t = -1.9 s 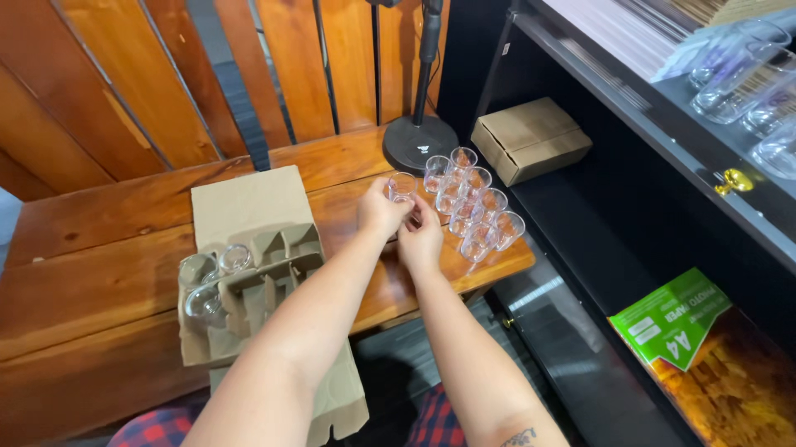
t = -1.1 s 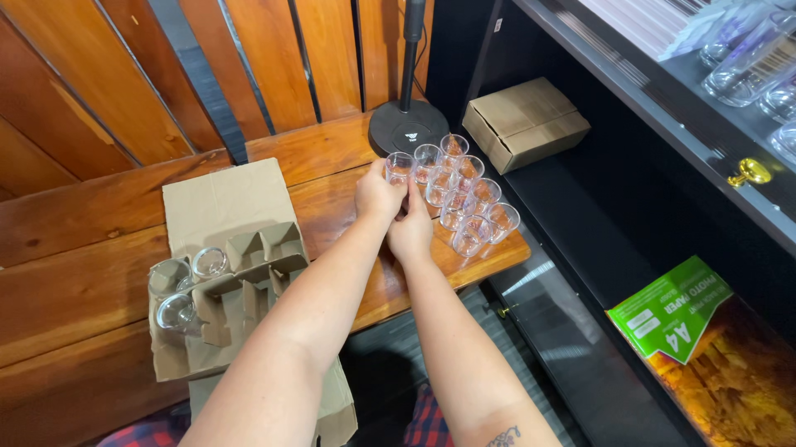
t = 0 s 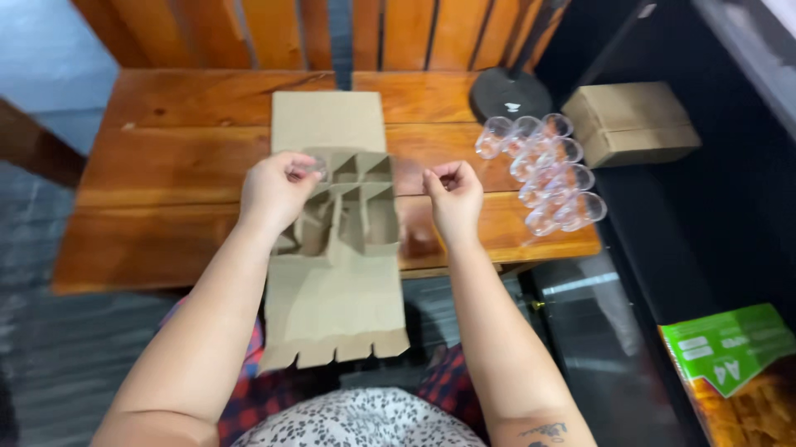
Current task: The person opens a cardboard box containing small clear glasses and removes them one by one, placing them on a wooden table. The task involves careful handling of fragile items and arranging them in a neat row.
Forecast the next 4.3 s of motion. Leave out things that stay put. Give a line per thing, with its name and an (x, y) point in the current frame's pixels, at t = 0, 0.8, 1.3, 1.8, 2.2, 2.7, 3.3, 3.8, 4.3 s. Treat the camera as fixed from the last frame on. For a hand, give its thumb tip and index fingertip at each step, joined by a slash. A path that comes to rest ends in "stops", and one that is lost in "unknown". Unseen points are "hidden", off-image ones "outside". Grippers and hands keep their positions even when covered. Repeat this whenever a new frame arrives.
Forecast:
small clear shot glass: (278, 203) (274, 202) (267, 208) (268, 211) (267, 197) (307, 164) (407, 153) (478, 171) (500, 166)
left hand: (318, 179)/(314, 167) (259, 226)/(252, 200) (257, 228)/(254, 200) (267, 233)/(257, 211) (264, 213)/(247, 178) (311, 176)/(306, 170) (419, 176)/(398, 139) (485, 194)/(475, 157) (503, 188)/(495, 156)
right hand: (427, 174)/(435, 173) (276, 220)/(275, 192) (273, 224)/(267, 190) (274, 233)/(264, 198) (265, 223)/(268, 183) (289, 182)/(330, 151) (403, 169)/(432, 160) (478, 190)/(493, 181) (499, 186)/(512, 176)

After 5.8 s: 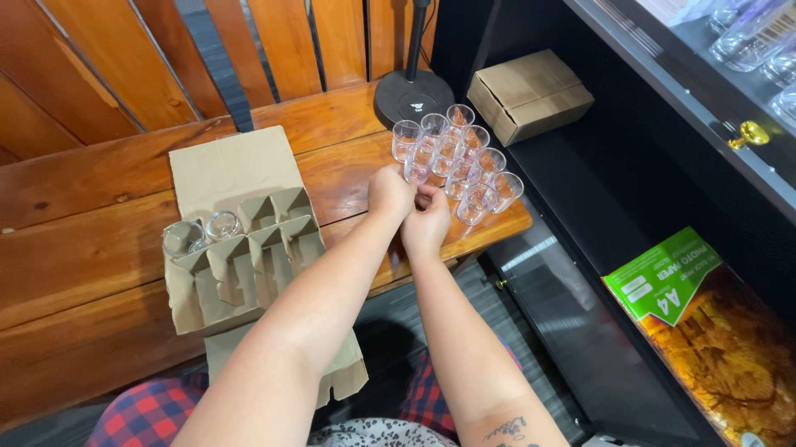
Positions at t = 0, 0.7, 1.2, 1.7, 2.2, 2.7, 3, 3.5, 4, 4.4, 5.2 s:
small clear shot glass: (184, 240) (184, 240) (183, 238) (181, 236) (189, 235) (187, 233) (183, 236) (165, 211) (265, 200) (349, 190) (432, 186)
left hand: (418, 184)/(405, 172) (345, 206)/(349, 199) (213, 250)/(217, 239) (152, 255)/(149, 245) (170, 260)/(164, 230) (177, 262)/(162, 231) (173, 263)/(154, 234) (160, 240)/(131, 203) (260, 220)/(240, 184) (344, 211)/(330, 168) (431, 205)/(424, 175)
right hand: (411, 186)/(418, 186) (340, 205)/(353, 207) (215, 256)/(228, 253) (196, 247)/(188, 233) (188, 251)/(192, 225) (176, 257)/(190, 228) (171, 258)/(182, 228) (154, 236)/(156, 199) (254, 236)/(259, 175) (336, 222)/(357, 169) (424, 202)/(447, 186)

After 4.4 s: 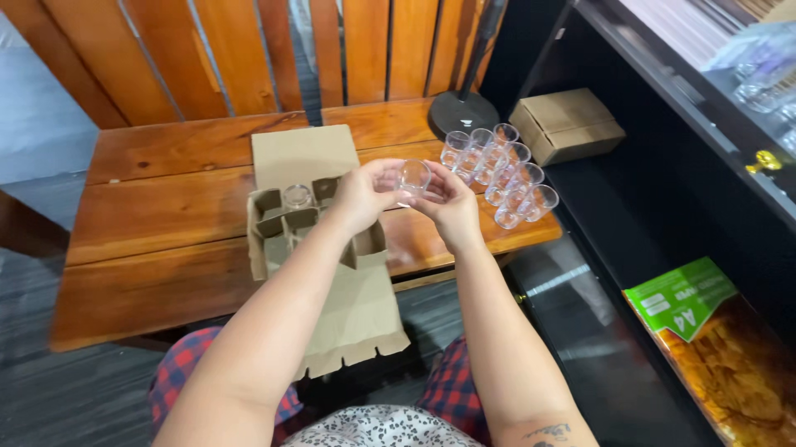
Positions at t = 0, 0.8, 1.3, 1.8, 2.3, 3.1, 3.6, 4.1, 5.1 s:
small clear shot glass: (413, 181) (478, 192) (480, 190) (480, 187) (480, 188) (473, 188) stops
small clear shot glass: (297, 196) (297, 196) (297, 196) (297, 196) (297, 196) (297, 196) (292, 196) (297, 197) (306, 168)
left hand: (409, 196)/(401, 160) (476, 207)/(472, 181) (481, 199)/(469, 182) (481, 199)/(469, 180) (480, 200)/(466, 182) (347, 194)/(342, 184) (279, 203)/(274, 185) (286, 206)/(284, 190) (284, 176)/(274, 166)
right hand: (403, 204)/(426, 162) (468, 205)/(490, 193) (469, 206)/(495, 195) (470, 207)/(496, 195) (474, 207)/(494, 197) (378, 178)/(379, 170) (292, 204)/(292, 185) (290, 205)/(291, 185) (286, 183)/(294, 156)

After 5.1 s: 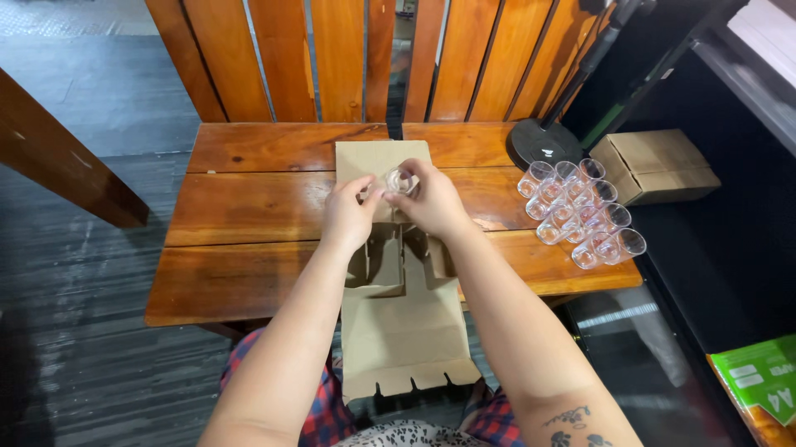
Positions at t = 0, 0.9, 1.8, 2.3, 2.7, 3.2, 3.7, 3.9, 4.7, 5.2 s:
small clear shot glass: (399, 184) (523, 212) (562, 244) (566, 244) (568, 243) (564, 249) stops
left hand: (382, 191)/(372, 179) (532, 220)/(506, 198) (569, 266)/(559, 234) (571, 265)/(560, 231) (571, 263)/(557, 236) (565, 268)/(542, 243) (462, 341)/(465, 304) (396, 399)/(401, 340) (355, 361)/(351, 355) (358, 268)/(343, 236)
right hand: (389, 199)/(398, 173) (513, 233)/(546, 212) (564, 260)/(584, 254) (565, 260)/(586, 254) (569, 260)/(588, 255) (570, 267)/(584, 264) (517, 284)/(522, 281) (484, 325)/(487, 320) (486, 380)/(473, 330) (451, 291)/(474, 252)

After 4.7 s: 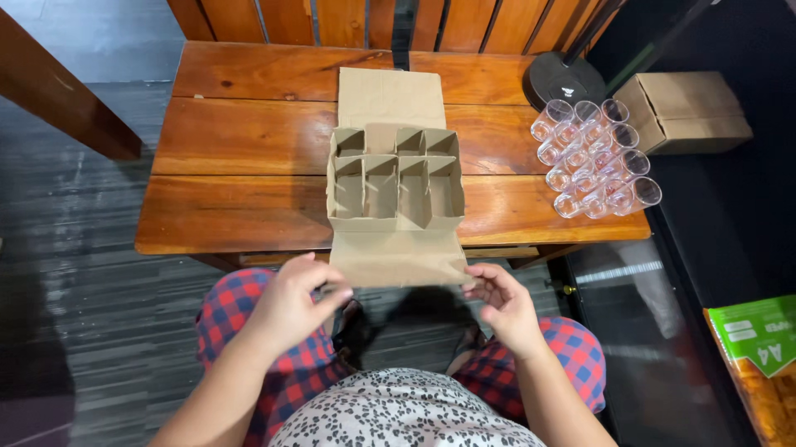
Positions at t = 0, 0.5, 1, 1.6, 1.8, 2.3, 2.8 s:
left hand: (348, 293)/(345, 287) (353, 199)/(338, 163) (372, 187)/(356, 171) (374, 183)/(356, 183) (373, 174)/(356, 184) (372, 171)/(354, 181) (384, 186)/(331, 144)
right hand: (480, 318)/(471, 271) (451, 229)/(478, 188) (443, 207)/(455, 187) (440, 196)/(453, 184) (440, 182)/(449, 179) (435, 176)/(441, 175) (438, 184)/(440, 192)

